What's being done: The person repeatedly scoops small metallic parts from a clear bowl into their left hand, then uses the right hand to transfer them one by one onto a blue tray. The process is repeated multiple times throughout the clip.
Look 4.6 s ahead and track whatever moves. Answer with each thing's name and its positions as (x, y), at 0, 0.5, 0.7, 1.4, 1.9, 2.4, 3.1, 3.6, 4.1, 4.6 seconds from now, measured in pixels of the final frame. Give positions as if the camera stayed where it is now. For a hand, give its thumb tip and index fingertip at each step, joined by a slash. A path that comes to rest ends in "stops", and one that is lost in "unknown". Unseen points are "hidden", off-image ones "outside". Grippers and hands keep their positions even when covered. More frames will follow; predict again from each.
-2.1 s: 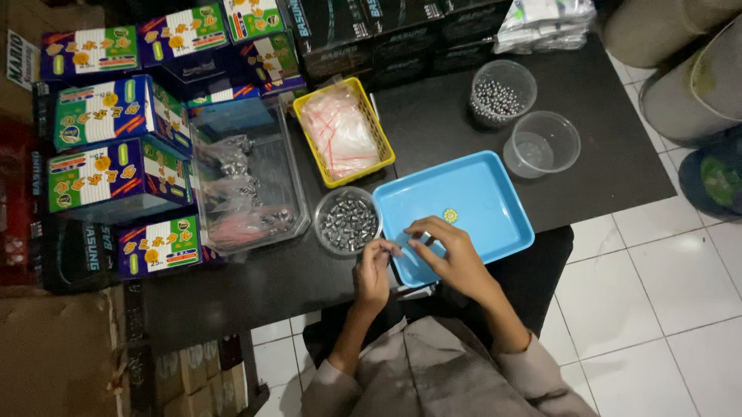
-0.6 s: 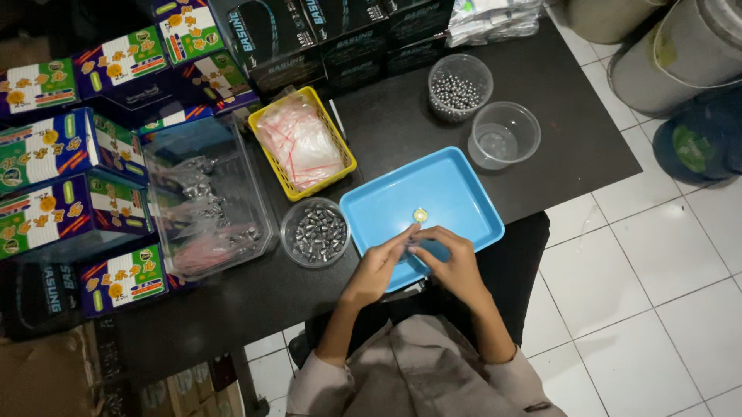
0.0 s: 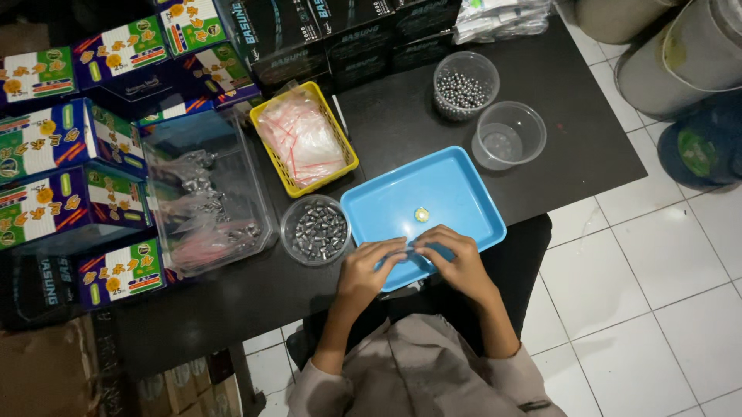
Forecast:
left hand: (405, 261)/(410, 252) (407, 257)/(411, 254) (403, 253)/(408, 252) (411, 255)/(412, 253) (411, 258)/(413, 257) (402, 258)/(409, 262) (391, 257)/(400, 257) (392, 258)/(396, 262) (400, 260)/(408, 259) (407, 261)/(409, 264)

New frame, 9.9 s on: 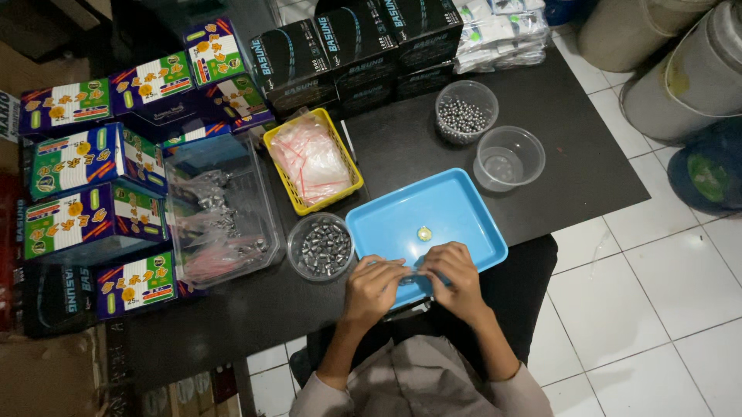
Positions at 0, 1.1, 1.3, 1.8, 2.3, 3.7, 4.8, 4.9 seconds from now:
small clear zip bag of metal parts: (414, 275) (401, 276) (369, 275) (223, 211) (219, 248) hidden hidden hidden
left hand: (404, 276)/(412, 280) (378, 284)/(392, 281) (349, 283)/(361, 278) (237, 245)/(239, 246) (213, 267)/(211, 256) (327, 277)/(298, 259) (334, 271)/(291, 243) (332, 268)/(291, 240)
right hand: (421, 272)/(421, 279) (417, 275)/(415, 277) (392, 272)/(390, 278) (236, 205)/(236, 203) (222, 239)/(221, 236) (330, 277)/(304, 254) (314, 264)/(288, 247) (307, 254)/(295, 254)

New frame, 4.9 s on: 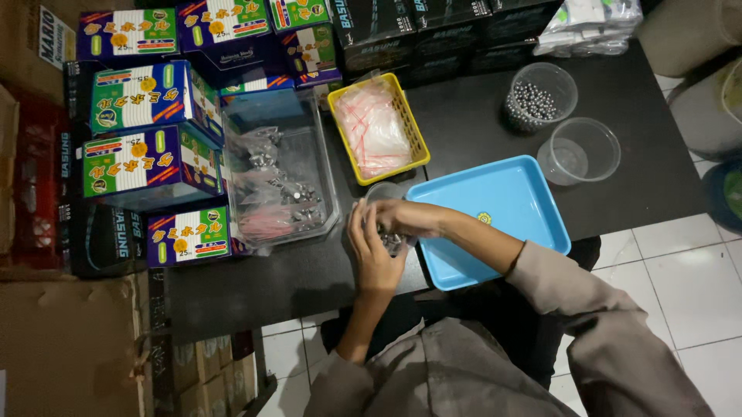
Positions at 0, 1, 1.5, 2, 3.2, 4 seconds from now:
handful of oblong metal parts: hidden (378, 217) hidden hidden (418, 188) (388, 191)
left hand: (401, 245)/(373, 212) (401, 255)/(352, 225) (393, 235)/(406, 225) (431, 185)/(443, 182) (413, 169)/(425, 163) (383, 176)/(394, 169)
right hand: (379, 227)/(362, 226) (362, 211)/(372, 220) (396, 232)/(405, 238) (433, 206)/(443, 198) (478, 193)/(477, 179) (435, 206)/(438, 197)

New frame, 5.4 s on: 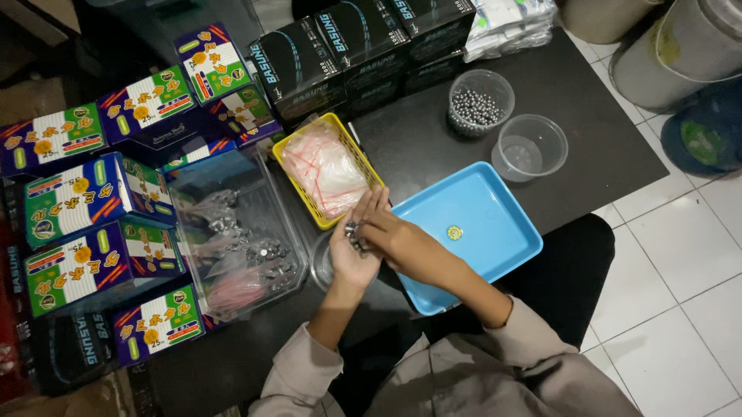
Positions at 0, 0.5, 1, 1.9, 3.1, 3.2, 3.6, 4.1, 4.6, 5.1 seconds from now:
left hand: (353, 215)/(371, 196) (348, 219)/(358, 202) (348, 220)/(357, 204) (348, 215)/(365, 194) (348, 218)/(361, 199) (349, 218)/(361, 198) (349, 219)/(360, 199) (348, 218)/(359, 199) (349, 216)/(364, 193) (354, 216)/(374, 193)
right hand: (377, 251)/(362, 246) (403, 239)/(401, 229) (396, 231)/(397, 224) (362, 263)/(354, 259) (400, 228)/(396, 225) (398, 227)/(393, 224) (403, 229)/(401, 230) (417, 229)/(411, 219) (403, 231)/(391, 214) (373, 245)/(355, 221)

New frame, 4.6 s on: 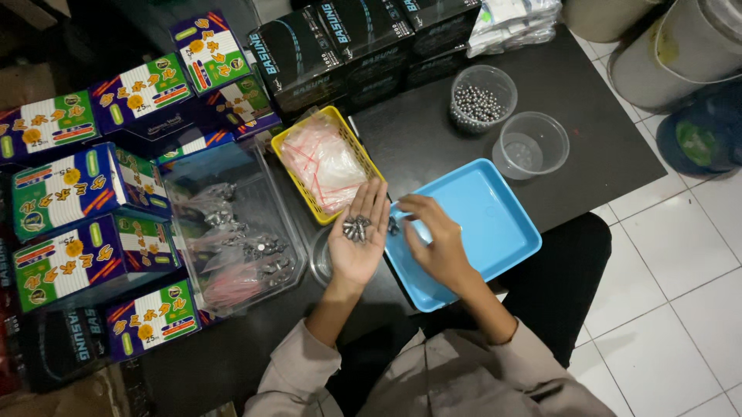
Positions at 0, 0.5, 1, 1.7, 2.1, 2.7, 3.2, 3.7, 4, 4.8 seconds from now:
left hand: (350, 212)/(365, 188) (355, 211)/(376, 189) (355, 210)/(377, 189) (345, 213)/(359, 190) (346, 213)/(359, 192) (346, 214)/(359, 193) (347, 213)/(359, 192) (350, 211)/(370, 187) (358, 212)/(381, 191) (345, 212)/(358, 191)
right hand: (406, 227)/(394, 209) (375, 241)/(357, 216) (377, 237)/(367, 222) (423, 227)/(415, 213) (402, 230)/(406, 221) (413, 226)/(408, 221) (410, 234)/(401, 224) (366, 257)/(357, 239) (364, 256)/(364, 236) (408, 243)/(412, 233)

